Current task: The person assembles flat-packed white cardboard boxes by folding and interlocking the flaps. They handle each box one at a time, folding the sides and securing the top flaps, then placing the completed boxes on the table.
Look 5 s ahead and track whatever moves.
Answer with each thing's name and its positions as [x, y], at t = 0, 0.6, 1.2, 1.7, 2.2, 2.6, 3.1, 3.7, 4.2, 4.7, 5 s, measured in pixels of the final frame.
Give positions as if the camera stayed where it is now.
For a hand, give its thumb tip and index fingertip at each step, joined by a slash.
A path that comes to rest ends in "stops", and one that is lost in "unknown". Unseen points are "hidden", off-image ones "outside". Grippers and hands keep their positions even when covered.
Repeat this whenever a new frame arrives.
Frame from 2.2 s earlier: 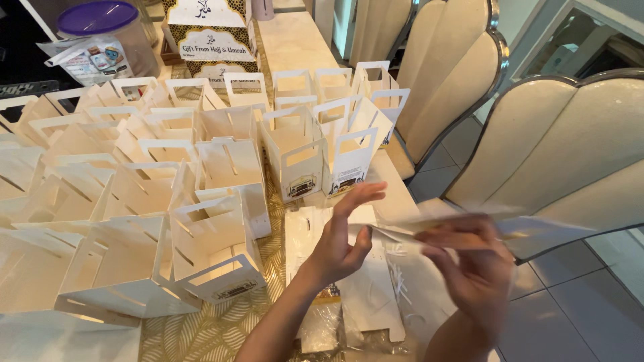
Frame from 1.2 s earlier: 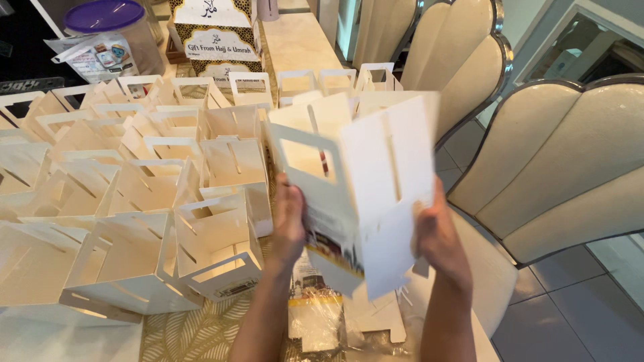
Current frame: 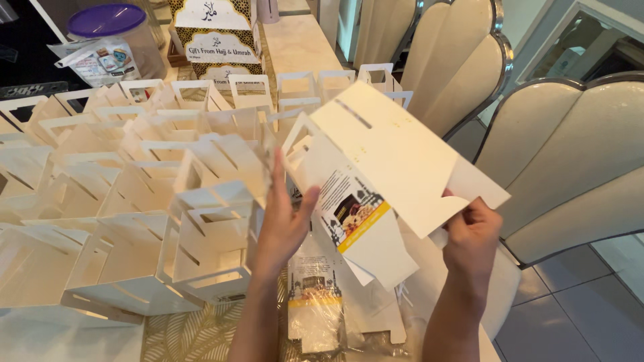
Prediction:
white cardboard gift box with Kaaba print: [387, 181] [427, 186] [427, 203] [406, 196] [390, 274] [371, 288] [350, 302] [332, 289] [330, 288] [336, 291] [340, 296]
left hand: [317, 191]/[272, 151] [334, 221]/[318, 176] [325, 194]/[327, 164] [378, 243]/[370, 204] [373, 314]/[328, 237] [355, 330]/[326, 234] [314, 299]/[335, 220] [299, 268]/[333, 221] [301, 255]/[332, 221] [289, 241]/[322, 242] [288, 240]/[318, 238]
right hand: [448, 200]/[440, 190] [504, 210]/[499, 214] [488, 217]/[483, 209] [472, 219]/[490, 179] [456, 264]/[443, 244] [525, 296]/[456, 258] outside/[367, 331] [361, 335]/[355, 295] [365, 308]/[360, 301] [383, 295]/[390, 283] [388, 287]/[395, 287]

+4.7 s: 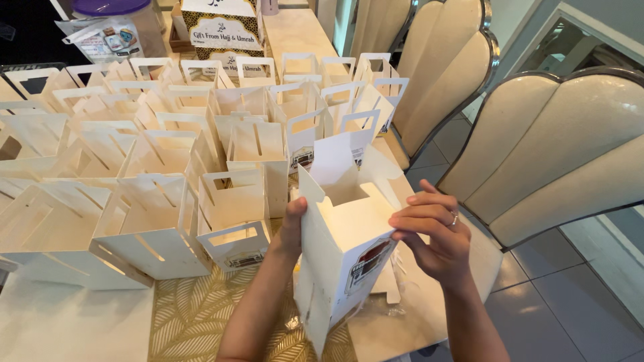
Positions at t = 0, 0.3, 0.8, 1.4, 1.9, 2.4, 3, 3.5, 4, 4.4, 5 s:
white cardboard gift box with Kaaba print: [344, 241] [347, 246] [336, 238] [335, 243] [346, 262] [371, 210] [371, 192] [369, 194] [369, 189] [372, 193] [374, 187]
left hand: [299, 203]/[328, 207] [298, 203]/[323, 205] [309, 225]/[335, 167] [284, 209]/[326, 175] [314, 197]/[345, 188] [360, 249]/[331, 160] [365, 239]/[341, 174] [356, 240]/[335, 175] [349, 245]/[341, 182] [350, 244]/[338, 178] [362, 246]/[350, 182]
right hand: [389, 232]/[396, 221] [394, 226]/[400, 224] [380, 283]/[370, 247] [427, 263]/[427, 199] [399, 231]/[406, 220] [404, 190]/[417, 191] [381, 209]/[393, 198] [391, 213]/[413, 179] [407, 196]/[406, 179] [391, 213]/[393, 199] [383, 220]/[385, 223]

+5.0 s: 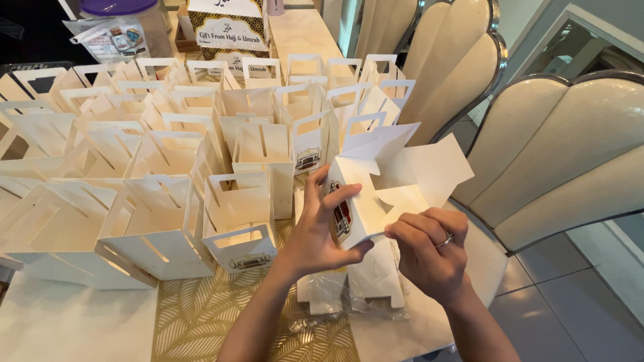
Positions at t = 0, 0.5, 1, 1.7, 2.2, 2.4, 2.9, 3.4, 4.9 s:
white cardboard gift box with Kaaba print: [380, 191] [375, 191] [377, 189] [379, 198] [369, 205] [370, 204] [364, 201] [362, 201] [345, 246]
left hand: [367, 250]/[355, 186] [359, 255]/[345, 190] [356, 248]/[342, 187] [361, 261]/[353, 194] [367, 264]/[372, 211] [367, 262]/[372, 208] [362, 261]/[369, 214] [366, 263]/[371, 221] [309, 207]/[341, 191]
right hand: [389, 224]/[391, 227] [394, 227]/[397, 226] [411, 224]/[410, 228] [387, 238]/[384, 237] [392, 213]/[388, 194] [402, 203]/[408, 189] [402, 214]/[414, 208] [402, 209]/[402, 199] [394, 230]/[396, 224]

